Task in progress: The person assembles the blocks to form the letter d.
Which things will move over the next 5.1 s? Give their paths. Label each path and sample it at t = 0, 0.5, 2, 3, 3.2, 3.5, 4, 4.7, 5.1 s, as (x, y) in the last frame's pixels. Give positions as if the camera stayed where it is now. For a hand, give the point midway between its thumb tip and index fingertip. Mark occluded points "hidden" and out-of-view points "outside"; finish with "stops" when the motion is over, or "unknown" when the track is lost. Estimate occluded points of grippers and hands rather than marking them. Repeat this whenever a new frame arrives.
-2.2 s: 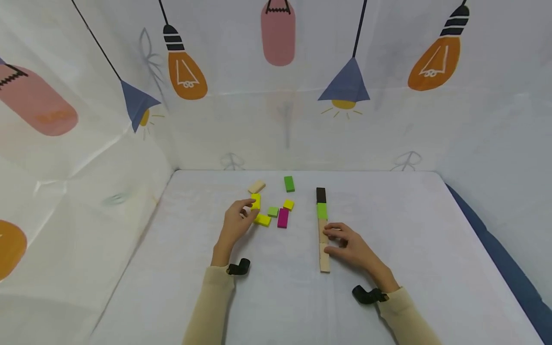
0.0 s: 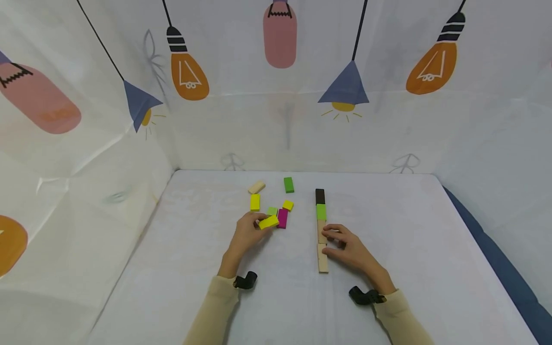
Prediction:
yellow rectangular block: (268, 222) (287, 221) (309, 219) stops
left hand: (270, 225) (288, 224) (310, 222) (311, 222) (311, 222) (311, 222) (311, 222) (309, 221) (298, 214)

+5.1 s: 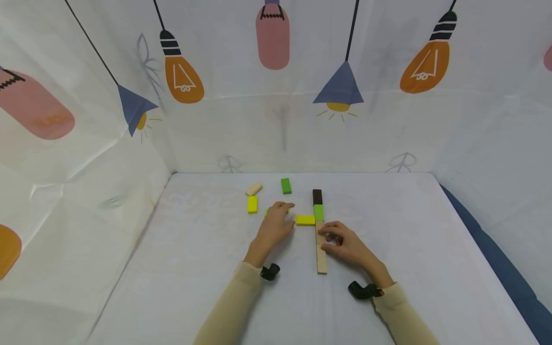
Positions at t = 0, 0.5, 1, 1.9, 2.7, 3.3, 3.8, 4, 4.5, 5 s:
magenta rectangular block: (277, 217) (277, 219) (276, 219) (268, 223) (277, 224) (285, 222) stops
left hand: (295, 215) (282, 220) (275, 224) (266, 224) (276, 227) (284, 225) stops

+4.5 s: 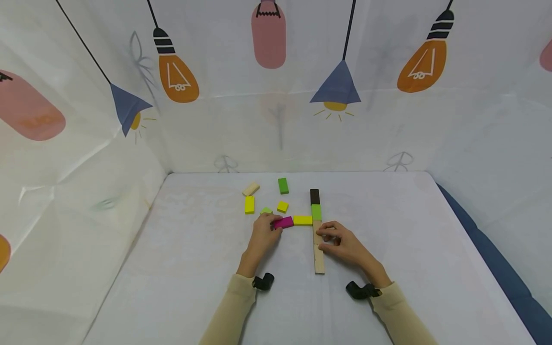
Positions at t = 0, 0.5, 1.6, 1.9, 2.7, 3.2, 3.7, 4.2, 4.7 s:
yellow rectangular block: (249, 204) (249, 204) (249, 204) (250, 206) (250, 204) (250, 205) (249, 208) (253, 219) (258, 226)
left hand: (283, 225) (283, 225) (265, 211) (258, 205) (250, 205) (249, 208) (247, 212) (253, 224) (257, 230)

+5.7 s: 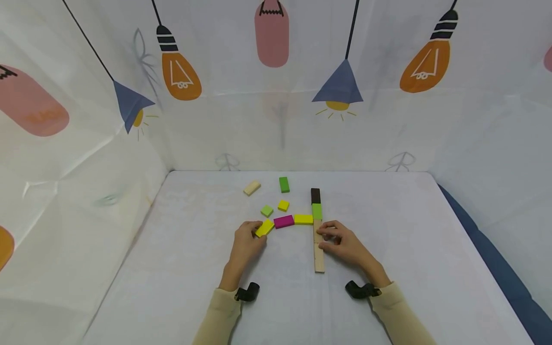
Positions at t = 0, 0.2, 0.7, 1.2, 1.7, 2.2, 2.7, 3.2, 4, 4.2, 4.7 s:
left hand: (264, 232) (264, 233) (263, 234) (264, 235) (264, 236) (257, 223) (253, 198) (249, 188) stops

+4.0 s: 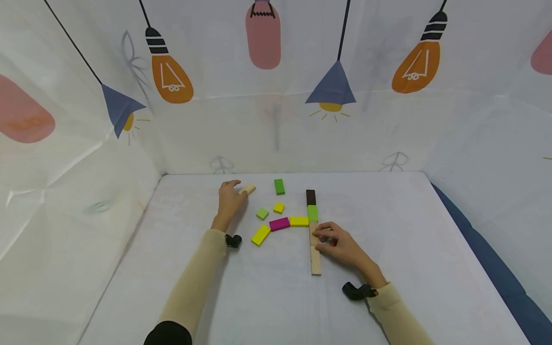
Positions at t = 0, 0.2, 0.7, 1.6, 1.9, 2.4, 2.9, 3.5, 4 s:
plain wooden block: (248, 191) (247, 191) (248, 191) (243, 194) (239, 203) (234, 225) (228, 241) (237, 251) (238, 250)
left hand: (242, 188) (241, 188) (242, 190) (239, 197) (235, 206) (228, 230) (225, 248) (232, 249) (236, 250)

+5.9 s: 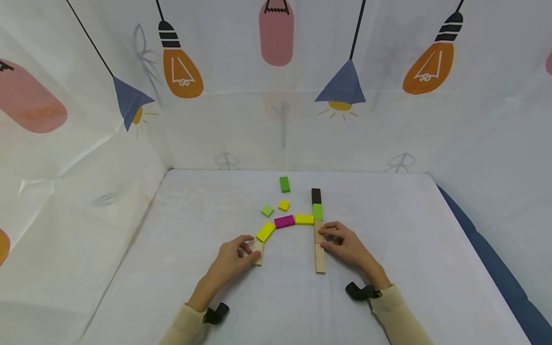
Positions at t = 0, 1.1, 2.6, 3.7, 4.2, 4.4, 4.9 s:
green rectangular block: (285, 184) (285, 184) (285, 184) (288, 184) (294, 191) (296, 197) (294, 226)
left hand: (257, 250) (274, 200) (285, 185) (288, 186) (294, 193) (297, 200) (294, 229)

